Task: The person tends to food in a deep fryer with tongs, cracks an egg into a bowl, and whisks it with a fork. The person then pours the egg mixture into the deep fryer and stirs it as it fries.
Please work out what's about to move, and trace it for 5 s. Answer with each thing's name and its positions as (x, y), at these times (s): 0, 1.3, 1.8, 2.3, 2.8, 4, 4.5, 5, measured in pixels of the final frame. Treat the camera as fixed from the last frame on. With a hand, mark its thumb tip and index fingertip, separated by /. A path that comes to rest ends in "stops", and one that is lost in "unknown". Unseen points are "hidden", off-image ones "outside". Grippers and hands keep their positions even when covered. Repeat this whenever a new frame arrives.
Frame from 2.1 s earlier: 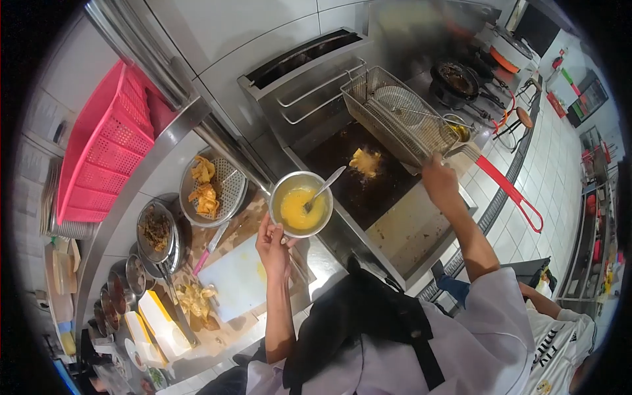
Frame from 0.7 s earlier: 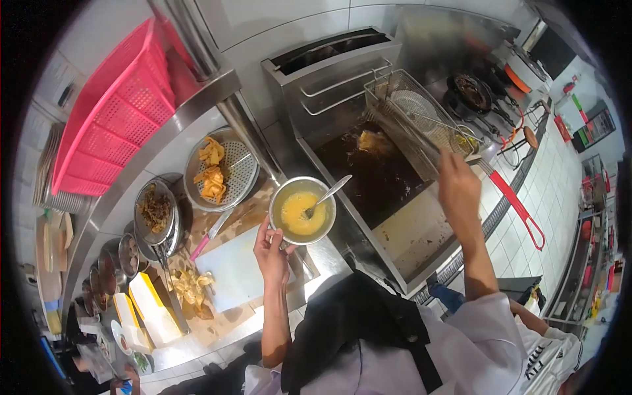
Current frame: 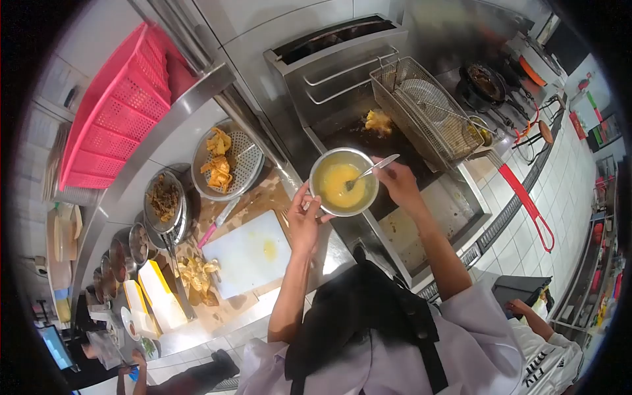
small steel mixing bowl: (344, 182) (392, 155) (376, 89) (401, 58) (389, 108) (238, 259) stops
metal whisking fork: (371, 171) (425, 152) (432, 95) (478, 94) (437, 128) (250, 249) stops
metal frying tongs: (425, 132) (425, 132) hidden hidden hidden (432, 139) (395, 153) (397, 177)
yellow fried egg omelette: hidden hidden (385, 172) (385, 172) (385, 172) (385, 172) (366, 152) (372, 156)
left hand: (319, 200)/(311, 185) (373, 165)/(370, 148) (361, 109)/(353, 84) (379, 84)/(389, 57) (371, 138)/(372, 119) (236, 283)/(232, 281) (230, 292)/(223, 288) (254, 329)/(257, 331)
right hand: (374, 171)/(374, 160) (440, 157)/(439, 147) (459, 104)/(454, 92) (500, 107)/(502, 92) (456, 142)/(453, 132) (451, 171)/(451, 159) (404, 172)/(403, 163) (411, 197)/(411, 183)

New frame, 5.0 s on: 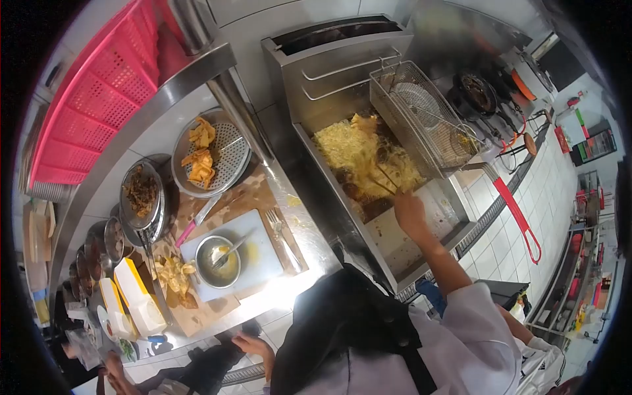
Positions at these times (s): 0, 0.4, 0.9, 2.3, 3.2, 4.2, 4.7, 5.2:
metal frying tongs: (386, 181) (411, 187) (376, 142) (374, 142) (389, 199) (388, 182) (386, 199) (402, 189)
yellow fried egg omelette: (363, 158) (364, 165) (355, 165) (366, 180) (360, 175) (371, 183) (372, 184) (367, 183)
left hand: (236, 334)/(239, 335) (284, 329)/(284, 328) (283, 318)/(283, 318) (290, 313)/(289, 312) (284, 308)/(286, 305) unknown
right hand: (402, 203)/(403, 189) (419, 203)/(420, 198) (391, 169)/(393, 164) (383, 153)/(389, 153) (407, 216)/(406, 202) (409, 210)/(407, 194) (408, 220)/(406, 205) (414, 211)/(416, 198)

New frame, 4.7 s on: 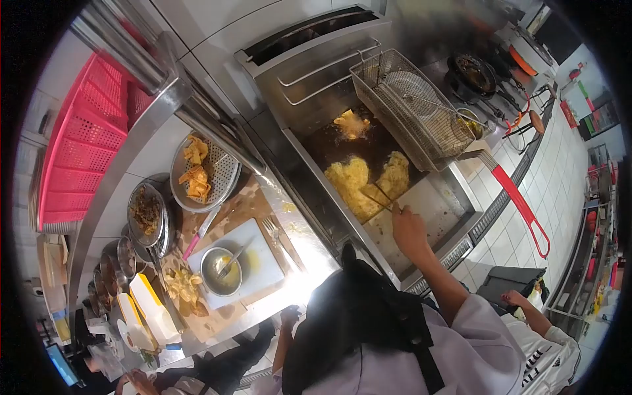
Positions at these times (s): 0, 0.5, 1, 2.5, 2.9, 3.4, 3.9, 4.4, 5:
metal frying tongs: (380, 197) (398, 185) (364, 161) (385, 187) (380, 197) (361, 147) (369, 170) (419, 187) (404, 187)
yellow fried egg omelette: (363, 184) (359, 182) (351, 177) (361, 182) (362, 182) (358, 185) (362, 186) (369, 185) (363, 182)
right hand: (403, 219)/(401, 202) (411, 208)/(412, 193) (386, 178)/(383, 166) (397, 206)/(398, 197) (397, 218)/(397, 205) (378, 161)/(378, 161) (390, 183)/(389, 181) (439, 206)/(442, 205) (427, 203)/(427, 203)

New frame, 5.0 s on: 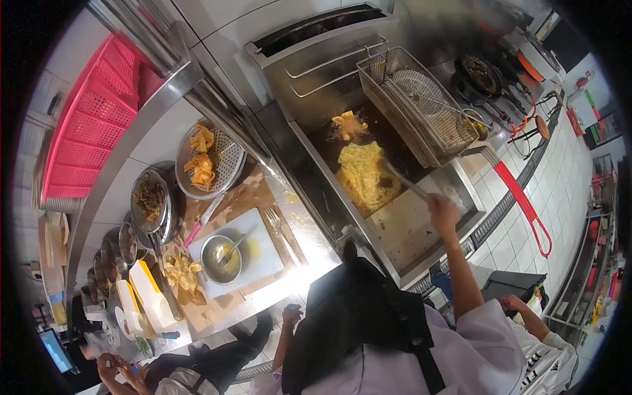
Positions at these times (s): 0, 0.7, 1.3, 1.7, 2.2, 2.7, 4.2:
metal frying tongs: (407, 182) (378, 160) (394, 205) (398, 184) (413, 202) (360, 155) (386, 181)
right hand: (430, 198)/(430, 198) (399, 168)/(402, 169) (421, 226)/(416, 208) (419, 196)/(421, 190) (430, 218)/(431, 216) (384, 174)/(386, 167) (406, 197)/(411, 186)

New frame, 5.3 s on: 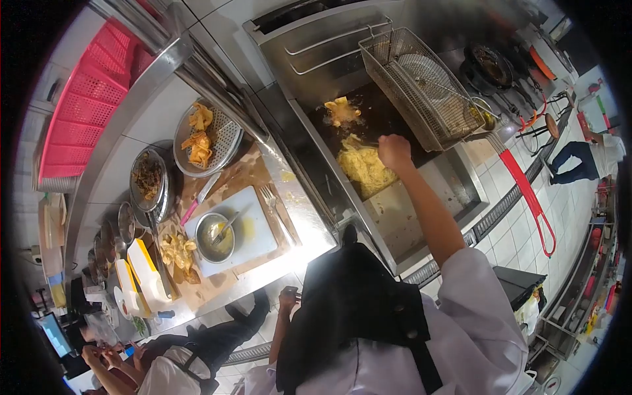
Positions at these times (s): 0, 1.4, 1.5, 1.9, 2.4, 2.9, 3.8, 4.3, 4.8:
metal frying tongs: (370, 146) (400, 164) (387, 190) (408, 181) (409, 169) (406, 167) (388, 139) (378, 155) (386, 165)
yellow fried egg omelette: (364, 166) (358, 168) (356, 166) (350, 165) (362, 155) (366, 147) (348, 142) (344, 146) (351, 161)
left hand: (297, 289)/(297, 288) (287, 290)/(289, 290) (285, 286)/(287, 285) (284, 287)/(286, 287) (292, 286)/(293, 286) (290, 279)/(293, 278) (285, 282)/(287, 281) (287, 285)/(289, 287) (292, 281)/(293, 282)
right hand: (384, 144)/(387, 146) (422, 190)/(423, 181) (408, 209)/(409, 200) (424, 210)/(429, 199) (422, 191)/(426, 179) (425, 182)/(425, 185) (401, 150)/(408, 148) (397, 166)/(396, 156) (413, 186)/(416, 173)

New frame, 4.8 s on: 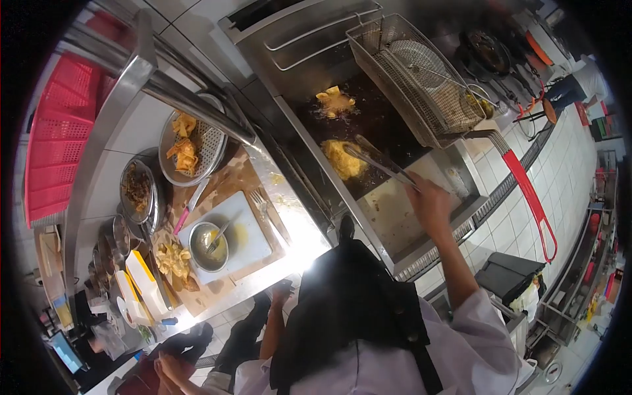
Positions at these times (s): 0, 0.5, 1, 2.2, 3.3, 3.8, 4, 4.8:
metal frying tongs: (380, 161) (385, 169) (443, 141) hidden (414, 129) (414, 129) (414, 129) hidden
yellow fried egg omelette: (343, 159) (355, 172) stops
brown egg: hidden hidden hidden hidden hidden (309, 275) (310, 269) (194, 260)
left hand: (290, 281)/(291, 281) (290, 285)/(293, 285) (285, 286)/(287, 285) (259, 311)/(261, 310) (261, 319)/(261, 319) (264, 319)/(267, 318) (266, 328)/(266, 326) (194, 267)/(189, 252)
right hand: (409, 187)/(413, 173) (410, 192)/(413, 182) (462, 175)/(465, 160) (56, 123)/(65, 98) unknown

